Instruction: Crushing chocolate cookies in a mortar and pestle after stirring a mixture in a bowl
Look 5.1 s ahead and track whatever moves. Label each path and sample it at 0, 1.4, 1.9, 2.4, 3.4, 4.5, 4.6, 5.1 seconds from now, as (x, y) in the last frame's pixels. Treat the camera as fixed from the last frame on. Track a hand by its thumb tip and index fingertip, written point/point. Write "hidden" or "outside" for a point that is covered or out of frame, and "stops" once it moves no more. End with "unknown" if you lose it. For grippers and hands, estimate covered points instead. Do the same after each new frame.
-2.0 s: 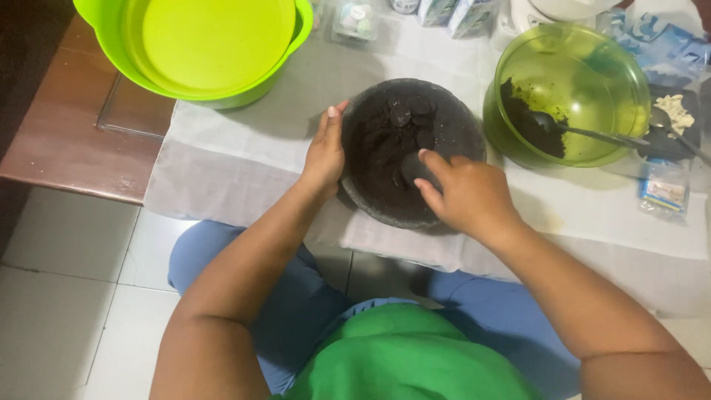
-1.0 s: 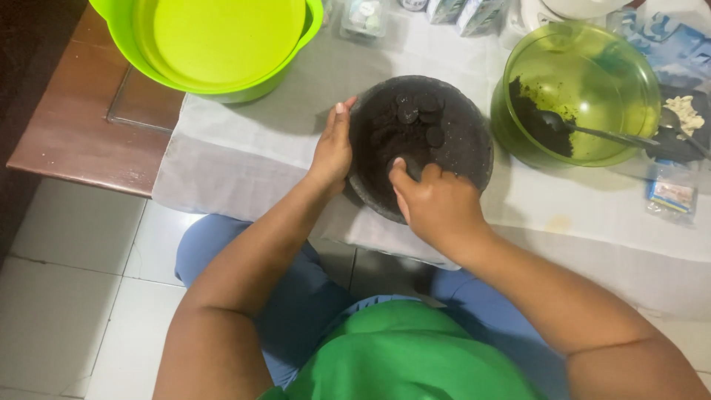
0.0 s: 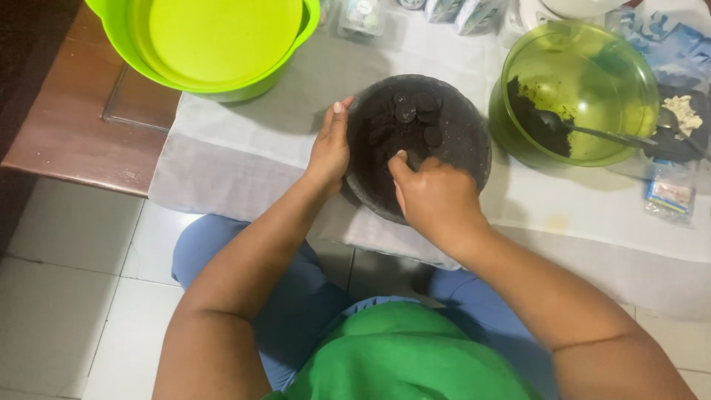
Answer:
dark stone pestle: (410, 162) (428, 159) (417, 156) (415, 137) (385, 163) (422, 154) (420, 155) (436, 141)
right hand: (403, 179)/(403, 154) (435, 168)/(432, 142) (419, 162)/(418, 139) (418, 140)/(417, 123) (396, 173)/(389, 151) (423, 162)/(423, 143) (422, 164)/(421, 141) (443, 139)/(441, 124)

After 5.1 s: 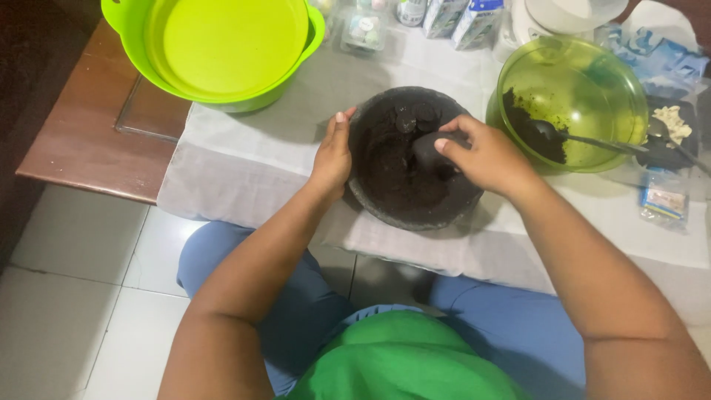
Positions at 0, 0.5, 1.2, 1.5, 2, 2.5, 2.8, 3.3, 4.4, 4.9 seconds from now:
dark stone pestle: (437, 149) (393, 166) (416, 162) (395, 175) (447, 163) (413, 148) (386, 159) (387, 158) (437, 170) (412, 167)
right hand: (444, 147)/(442, 132) (399, 183)/(399, 156) (423, 171)/(422, 148) (398, 192)/(400, 167) (452, 164)/(451, 152) (417, 151)/(417, 135) (391, 173)/(393, 148) (394, 170)/(396, 146) (443, 175)/(440, 157) (416, 177)/(415, 151)

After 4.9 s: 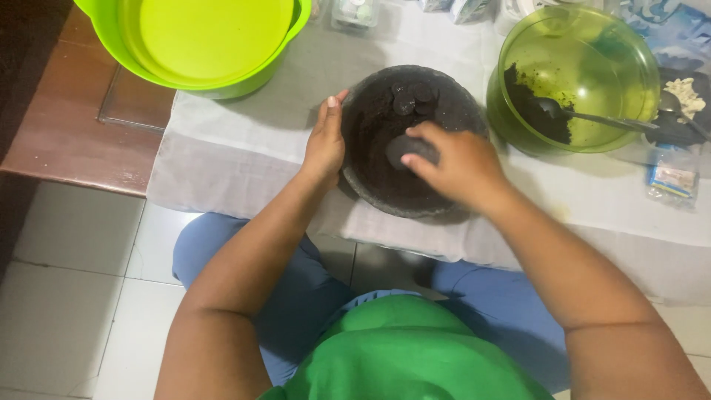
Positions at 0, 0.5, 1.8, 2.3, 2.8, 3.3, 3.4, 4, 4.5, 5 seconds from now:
dark stone pestle: (408, 151) (456, 139) (470, 166) (448, 185) (431, 167) (416, 154) (416, 142) (378, 134) (363, 106) (365, 109)
dark stone mortar: (413, 141) (413, 141) (415, 155) (410, 156) (396, 142) stops
left hand: (329, 96)/(347, 89) (330, 94)/(349, 87) (313, 77)/(363, 80) (328, 39)/(393, 70) (310, 70)/(334, 67) (283, 80)/(318, 73) (279, 79)/(319, 77) (273, 82)/(316, 83) stops
right hand: (412, 162)/(410, 134) (457, 139)/(478, 124) (487, 169)/(495, 149) (445, 199)/(467, 174) (416, 184)/(444, 153) (420, 174)/(423, 135) (424, 157)/(423, 125) (378, 138)/(374, 120) (361, 123)/(357, 93) (367, 125)/(358, 93)

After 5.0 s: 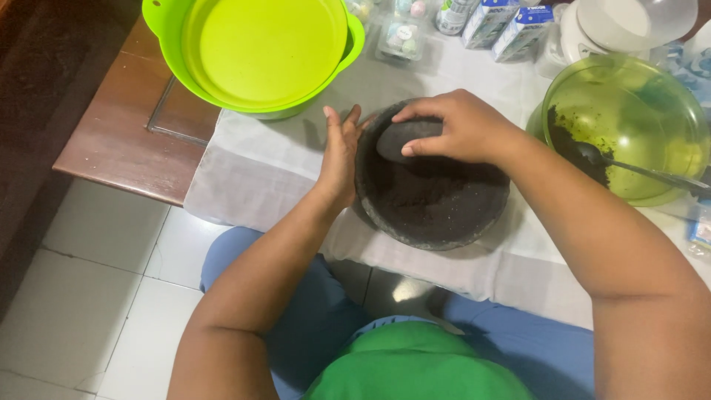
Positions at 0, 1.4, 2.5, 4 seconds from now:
dark stone pestle: (407, 138) (424, 188) (433, 183) (427, 193)
right hand: (407, 154)/(401, 122) (424, 200)/(427, 173) (440, 197)/(442, 167) (434, 210)/(430, 182)

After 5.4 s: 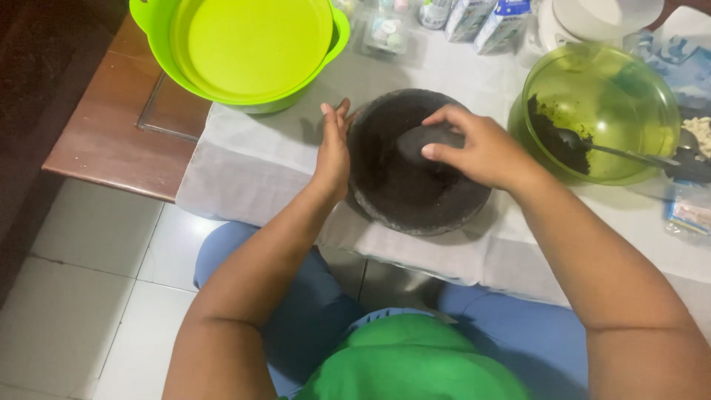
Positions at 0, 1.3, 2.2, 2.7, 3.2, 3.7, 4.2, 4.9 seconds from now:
dark stone pestle: (427, 141) (410, 157) (385, 154) (402, 135) (386, 178) (443, 173) (435, 167) (440, 150)
right hand: (427, 154)/(430, 123) (412, 158)/(418, 146) (389, 163)/(386, 138) (403, 137)/(404, 120) (391, 185)/(388, 164) (445, 181)/(443, 158) (436, 175)/(437, 153) (445, 153)/(444, 136)

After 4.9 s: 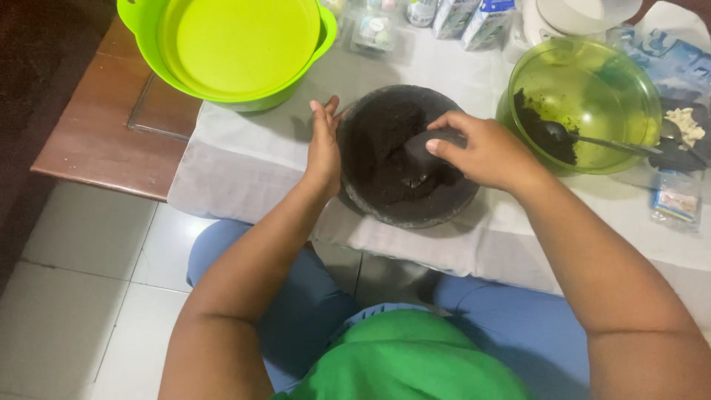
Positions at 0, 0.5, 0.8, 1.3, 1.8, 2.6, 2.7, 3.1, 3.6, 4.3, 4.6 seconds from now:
dark stone pestle: (432, 146) (402, 177) (412, 154) (391, 163) (401, 187) (393, 147) (385, 143) (366, 173) (416, 159) (390, 147) (385, 161)
right hand: (437, 148)/(436, 131) (407, 195)/(406, 168) (414, 155)/(415, 142) (398, 181)/(393, 154) (409, 200)/(408, 174) (393, 148)/(395, 138) (384, 140)/(387, 132) (370, 181)/(371, 161) (418, 164)/(418, 144) (392, 152)/(392, 135) (387, 165)/(386, 146)

